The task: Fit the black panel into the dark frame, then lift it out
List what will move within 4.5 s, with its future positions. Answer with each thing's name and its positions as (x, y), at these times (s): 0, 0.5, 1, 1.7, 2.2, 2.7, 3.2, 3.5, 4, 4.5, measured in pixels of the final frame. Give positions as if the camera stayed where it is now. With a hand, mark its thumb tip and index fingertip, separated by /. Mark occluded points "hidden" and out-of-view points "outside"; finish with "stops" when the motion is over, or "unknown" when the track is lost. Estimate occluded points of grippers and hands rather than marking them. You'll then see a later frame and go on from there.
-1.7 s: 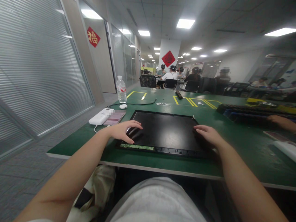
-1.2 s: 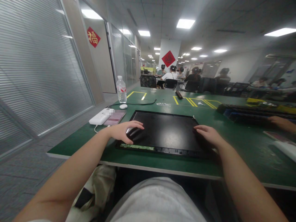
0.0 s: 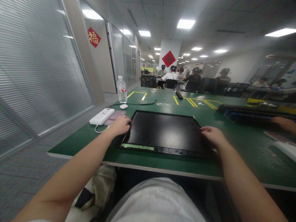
left hand: (128, 125)/(132, 122) (128, 127)/(134, 124) (129, 126)/(134, 123) (130, 126)/(137, 121) (133, 122)/(136, 114) (137, 123)/(137, 118) (138, 123)/(137, 117) (138, 123)/(137, 118) (140, 124)/(139, 120) (140, 122)/(138, 116)

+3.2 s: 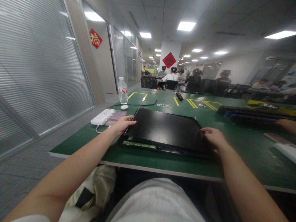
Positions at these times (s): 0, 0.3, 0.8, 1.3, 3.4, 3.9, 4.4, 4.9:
black panel: (166, 128) (166, 127) (167, 129) (167, 127) hidden (208, 117) (210, 119) (212, 121)
left hand: (138, 123)/(137, 118) (139, 123)/(138, 118) (141, 125)/(139, 120) (141, 123)/(139, 116) (138, 121)/(140, 117) (133, 127)/(138, 122) stops

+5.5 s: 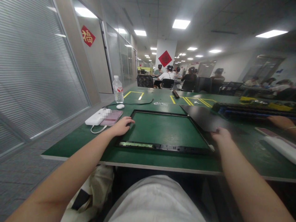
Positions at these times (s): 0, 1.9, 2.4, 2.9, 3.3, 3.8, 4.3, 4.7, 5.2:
black panel: (205, 117) hidden (183, 115) (172, 119) (160, 119) (155, 121) (158, 123) (162, 126) (163, 127)
left hand: (129, 128)/(135, 124) (134, 124)/(136, 120) (134, 115)/(135, 114) (134, 116)/(135, 115) (126, 113)/(128, 109) (122, 115)/(123, 110) unknown

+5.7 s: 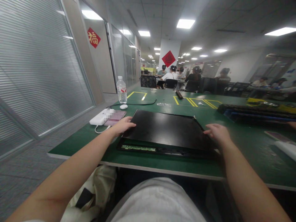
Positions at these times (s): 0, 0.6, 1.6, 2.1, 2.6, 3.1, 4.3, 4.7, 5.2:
left hand: (138, 126)/(137, 120) (138, 126)/(138, 121) (139, 123)/(137, 119) (138, 126)/(136, 123) (137, 128)/(135, 125) (137, 129)/(136, 124) (135, 145)/(144, 130) (135, 144)/(145, 131) (134, 143)/(145, 133)

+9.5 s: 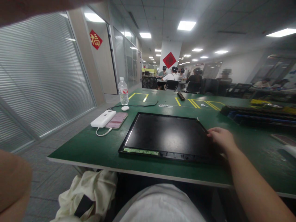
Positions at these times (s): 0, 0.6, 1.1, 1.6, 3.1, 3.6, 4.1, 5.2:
black panel: (168, 134) (168, 134) (168, 133) (171, 131) (170, 129) stops

